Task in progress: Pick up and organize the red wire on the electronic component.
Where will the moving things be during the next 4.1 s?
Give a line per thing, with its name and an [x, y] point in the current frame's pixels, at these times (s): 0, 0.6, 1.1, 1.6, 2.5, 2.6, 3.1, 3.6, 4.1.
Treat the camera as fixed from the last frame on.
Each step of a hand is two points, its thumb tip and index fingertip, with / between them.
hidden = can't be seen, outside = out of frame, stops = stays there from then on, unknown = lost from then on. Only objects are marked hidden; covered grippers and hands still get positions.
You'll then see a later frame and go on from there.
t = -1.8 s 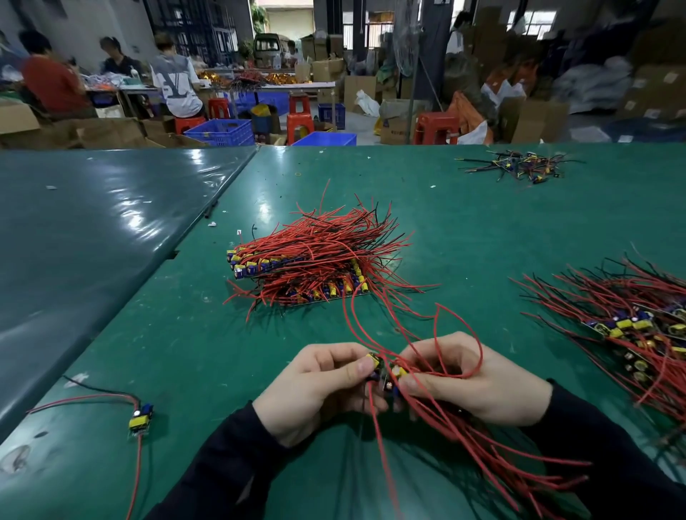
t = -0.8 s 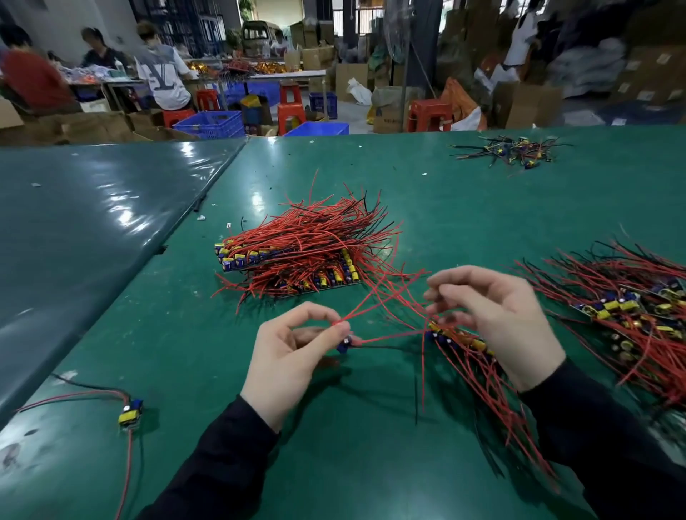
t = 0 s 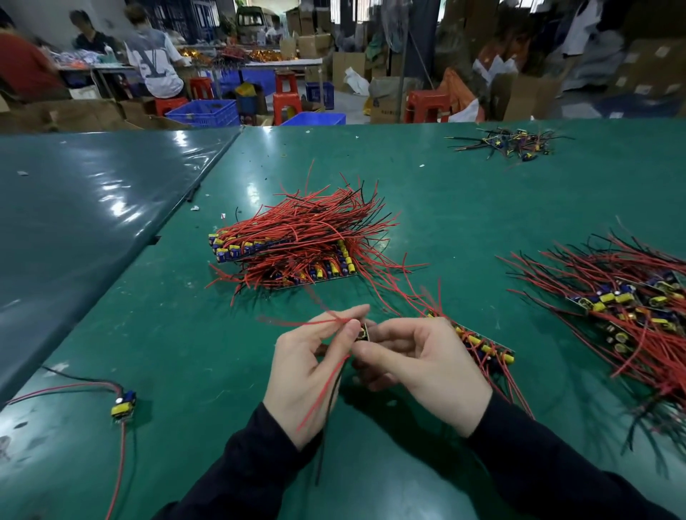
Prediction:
small circuit board with red and black wires: [362, 333] [365, 353] [370, 379] [383, 388] [377, 397] [377, 401] [376, 411] [379, 425] [379, 427]
left hand: [358, 321]/[371, 309] [356, 326]/[367, 328] [364, 355]/[372, 342] [377, 349]/[378, 339] [352, 337]/[349, 332] [348, 331]/[346, 317] [331, 322]/[333, 313] [320, 312]/[317, 291] [303, 302]/[303, 300]
right hand: [353, 350]/[353, 350] [361, 357]/[346, 369] [360, 365]/[349, 395] [350, 357]/[362, 392] [345, 368]/[360, 401] [342, 370]/[359, 404] [342, 384]/[359, 417] [343, 398]/[363, 431] [344, 401]/[366, 433]

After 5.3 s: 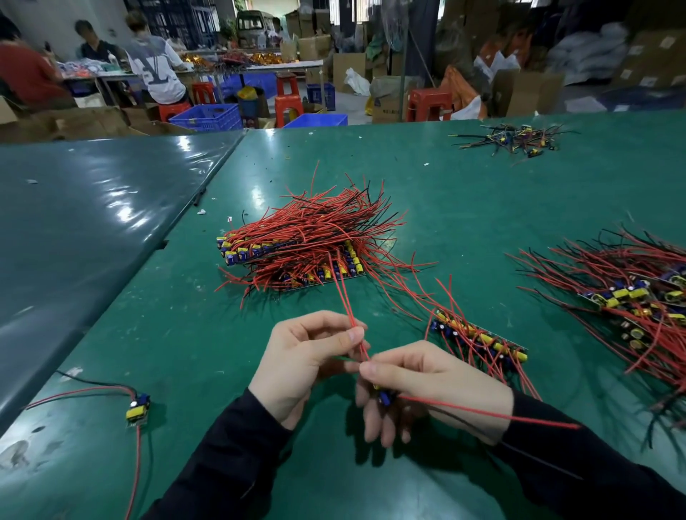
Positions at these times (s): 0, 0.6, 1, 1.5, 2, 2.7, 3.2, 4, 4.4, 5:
small circuit board with red and black wires: [384, 396] [387, 322] [385, 321] [379, 334] [370, 350] [381, 382] [389, 390] [400, 384] [394, 396] [391, 399]
left hand: [365, 343]/[367, 337] [362, 365]/[376, 359] [367, 327]/[373, 321] [374, 323]/[371, 332] [361, 327]/[367, 313] [390, 355]/[379, 343] [379, 350]/[388, 350] [368, 333]/[381, 344] [375, 342]/[386, 346] [354, 326]/[364, 338]
right hand: [359, 366]/[358, 402] [380, 341]/[378, 319] [373, 343]/[389, 321] [371, 346]/[363, 344] [359, 362]/[358, 364] [364, 361]/[360, 385] [363, 364]/[361, 392] [365, 356]/[381, 395] [363, 373]/[382, 419] [358, 381]/[386, 418]

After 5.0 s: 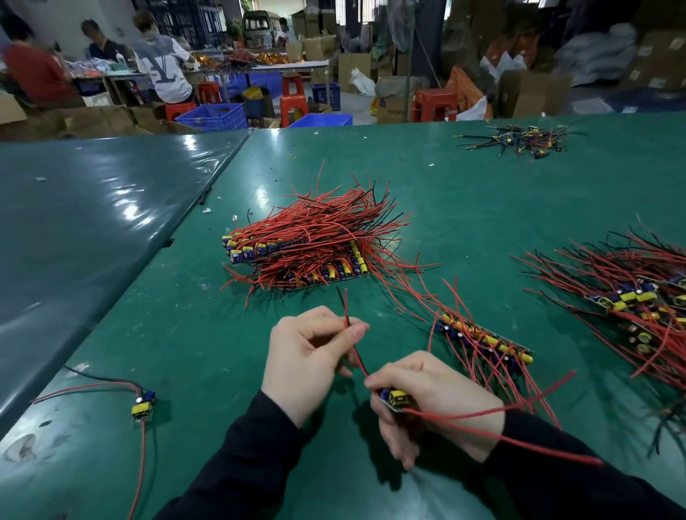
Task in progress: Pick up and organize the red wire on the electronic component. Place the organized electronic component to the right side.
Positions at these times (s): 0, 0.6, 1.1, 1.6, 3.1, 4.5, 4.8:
small circuit board with red and black wires: [396, 400] [394, 402] [395, 413] [378, 401] [344, 379] hidden hidden
strip of joined circuit boards with wires: [485, 340] [485, 340] [485, 340] [485, 340] [485, 340] [459, 334] [423, 363]
left hand: [358, 326]/[369, 339] [336, 319]/[344, 316] [322, 308]/[335, 300] [376, 350]/[382, 344] [258, 285]/[298, 293] [341, 323]/[351, 314] [404, 361]/[393, 347]
right hand: [362, 381]/[390, 419] [358, 386]/[387, 423] [352, 394]/[385, 434] [351, 369]/[359, 402] [391, 433]/[388, 457] [422, 327]/[439, 331] [390, 363]/[399, 364]

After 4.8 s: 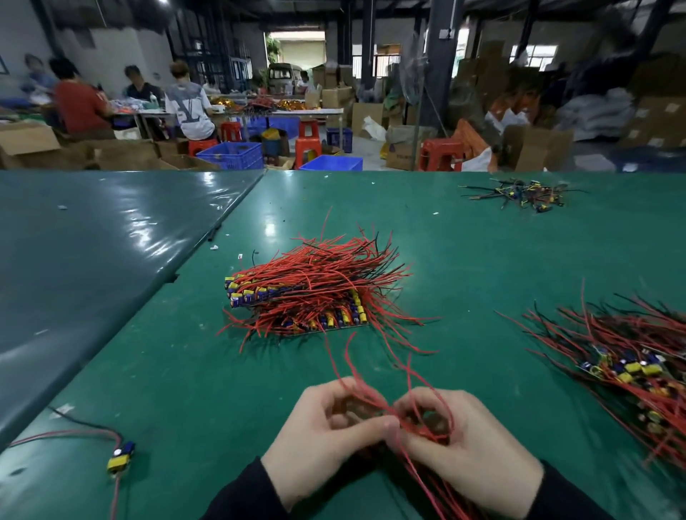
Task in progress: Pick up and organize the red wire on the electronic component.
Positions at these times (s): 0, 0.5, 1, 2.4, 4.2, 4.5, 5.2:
strip of joined circuit boards with wires: [418, 429] [425, 437] [431, 448] [419, 407] stops
small circuit board with red and black wires: hidden [388, 420] [388, 430] [344, 386] [380, 430] [386, 444] [385, 438]
left hand: [397, 429]/[387, 410] [398, 448]/[387, 413] [390, 437]/[393, 430] [355, 392]/[353, 377] unknown
right hand: [383, 429]/[392, 430] [394, 435]/[393, 431] [386, 441]/[399, 446] [481, 377]/[462, 322] outside [378, 467]/[355, 453] [377, 463]/[367, 432]

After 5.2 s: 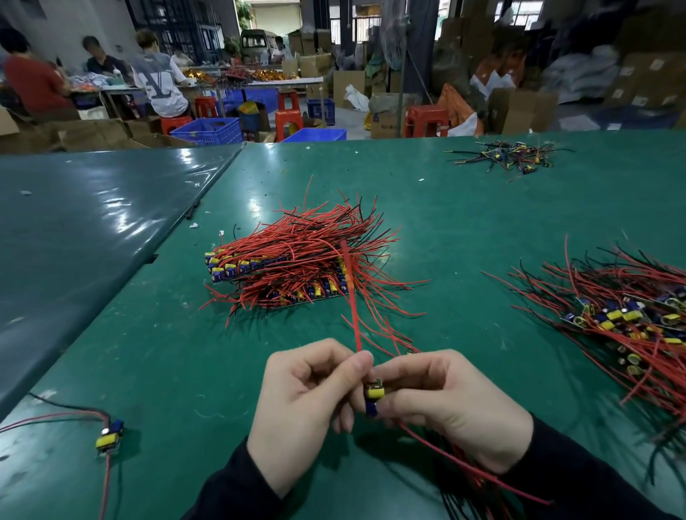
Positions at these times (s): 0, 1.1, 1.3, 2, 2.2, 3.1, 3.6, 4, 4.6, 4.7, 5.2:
small circuit board with red and black wires: [374, 396] [372, 398] [371, 395] [372, 394] [368, 415] [364, 418] [358, 433] [358, 437] [371, 394] [372, 395] [365, 406]
left hand: [378, 358]/[370, 383] [374, 373]/[365, 358] [364, 364]/[359, 361] [377, 380]/[359, 358] [370, 382]/[359, 353] [341, 353]/[337, 354] [310, 330]/[306, 313] [285, 314]/[284, 325] [338, 350]/[355, 343] [363, 386]/[372, 376] [369, 366]/[363, 384]
right hand: [367, 420]/[356, 391] [368, 403]/[355, 404] [369, 403]/[354, 401] [368, 404]/[355, 405] [362, 418]/[353, 421] [355, 430]/[354, 429] [349, 450]/[348, 446] [348, 455]/[347, 449] [370, 410]/[357, 404] [369, 407]/[356, 404] [357, 417]/[351, 420]

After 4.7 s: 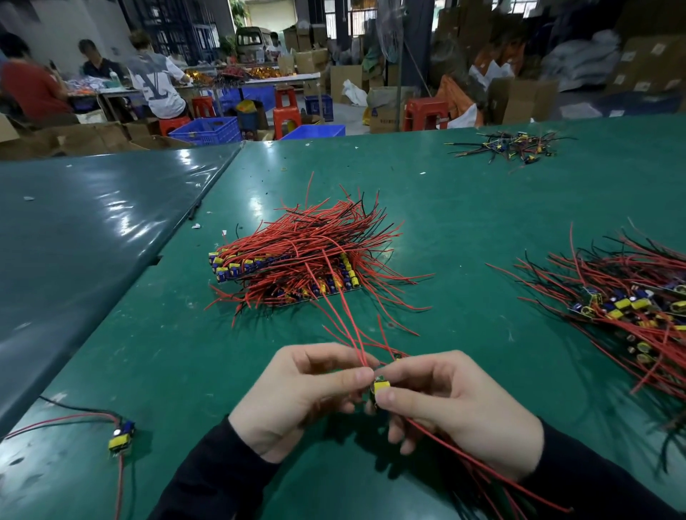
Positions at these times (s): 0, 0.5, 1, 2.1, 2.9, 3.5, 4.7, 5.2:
small circuit board with red and black wires: [381, 389] [374, 401] [398, 342] [436, 309] [390, 339] [398, 375] [408, 409] [407, 422]
left hand: [372, 381]/[380, 371] [377, 361]/[371, 379] [377, 345]/[393, 373] [340, 343]/[381, 339] [370, 338]/[382, 329] [380, 356]/[388, 352] [379, 366]/[376, 360] [362, 356]/[366, 356]
right hand: [379, 402]/[365, 399] [366, 412]/[360, 415] [397, 353]/[397, 345] [434, 330]/[452, 329] [375, 384]/[409, 374] [379, 383]/[357, 392] [372, 386]/[395, 437] [373, 402]/[402, 442]

